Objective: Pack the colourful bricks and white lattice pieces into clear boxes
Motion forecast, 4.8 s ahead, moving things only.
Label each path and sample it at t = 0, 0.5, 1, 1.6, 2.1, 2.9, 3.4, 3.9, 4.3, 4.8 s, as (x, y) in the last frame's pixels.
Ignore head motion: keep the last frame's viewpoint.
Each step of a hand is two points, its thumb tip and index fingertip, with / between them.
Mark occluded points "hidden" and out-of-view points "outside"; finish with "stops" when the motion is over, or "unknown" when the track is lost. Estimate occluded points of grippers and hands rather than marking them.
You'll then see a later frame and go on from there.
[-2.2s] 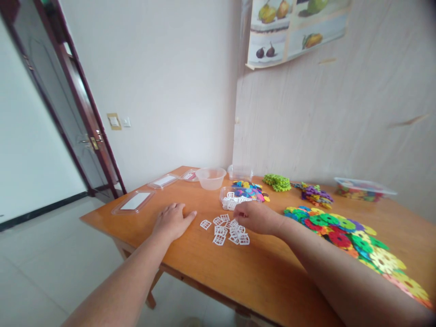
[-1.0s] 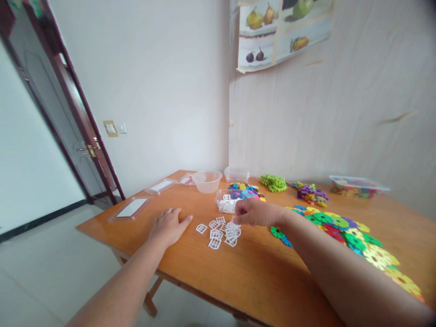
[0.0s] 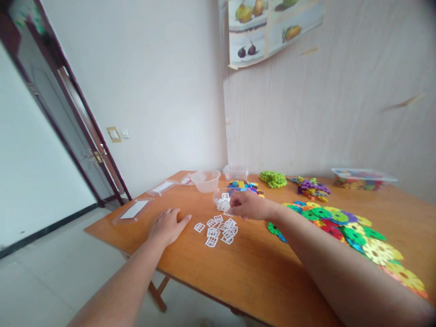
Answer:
white lattice piece: hidden hidden hidden hidden hidden (229, 235) (229, 235) (229, 235) (228, 234) (230, 197)
white lattice piece: hidden (228, 222) (228, 212) hidden hidden hidden hidden hidden hidden hidden
white lattice piece: hidden hidden hidden hidden (223, 226) (223, 225) (224, 220) (230, 207) hidden hidden
right hand: (231, 213)/(233, 212) (228, 226)/(232, 219) (233, 212)/(232, 214) (235, 225)/(228, 222) (233, 220)/(234, 221) (225, 220)/(227, 220) (225, 216)/(229, 220) (232, 212)/(232, 212) (232, 244)/(233, 232) (232, 202)/(235, 201)

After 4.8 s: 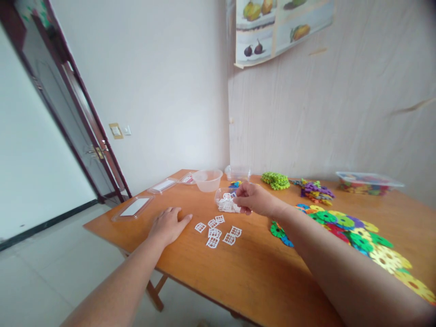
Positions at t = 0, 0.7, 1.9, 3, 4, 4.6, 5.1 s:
white lattice piece: (214, 233) (214, 233) (214, 233) (213, 233) (222, 222) (227, 205) hidden
right hand: (235, 203)/(237, 202) (232, 247)/(230, 235) (239, 236)/(241, 229) (217, 237)/(219, 235) (223, 229)/(223, 227) (228, 205)/(230, 206) (227, 218)/(229, 218)

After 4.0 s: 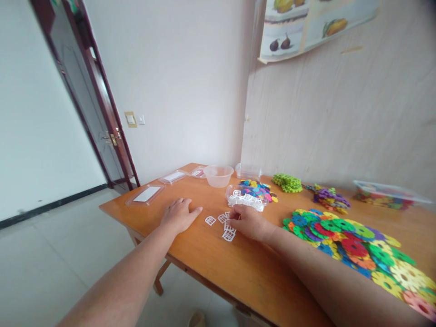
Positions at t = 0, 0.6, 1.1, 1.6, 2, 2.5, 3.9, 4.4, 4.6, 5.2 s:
white lattice piece: (228, 215) (228, 215) (228, 215) (228, 215) (228, 215) (228, 215) (229, 215) (234, 215) (236, 194) hidden
white lattice piece: (230, 229) (230, 229) (230, 229) (234, 224) (246, 194) hidden hidden hidden hidden hidden
white lattice piece: (232, 217) (239, 201) hidden hidden hidden hidden hidden hidden hidden hidden
right hand: (232, 224)/(233, 223) (240, 201)/(243, 202) (238, 214)/(240, 215) (234, 221)/(237, 220) (245, 199)/(247, 197) (235, 241)/(234, 234) (234, 219)/(230, 218) (234, 217)/(237, 221) (239, 202)/(239, 208) (230, 216)/(230, 218)

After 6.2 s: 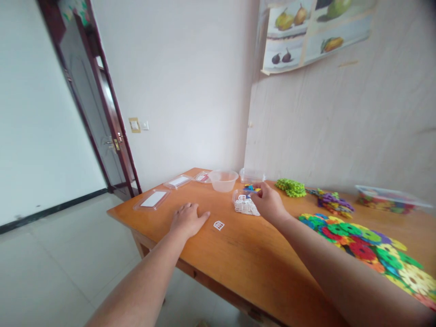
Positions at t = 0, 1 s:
white lattice piece: (219, 225) (226, 210)
right hand: (251, 195)/(250, 192) (227, 210)/(231, 211)

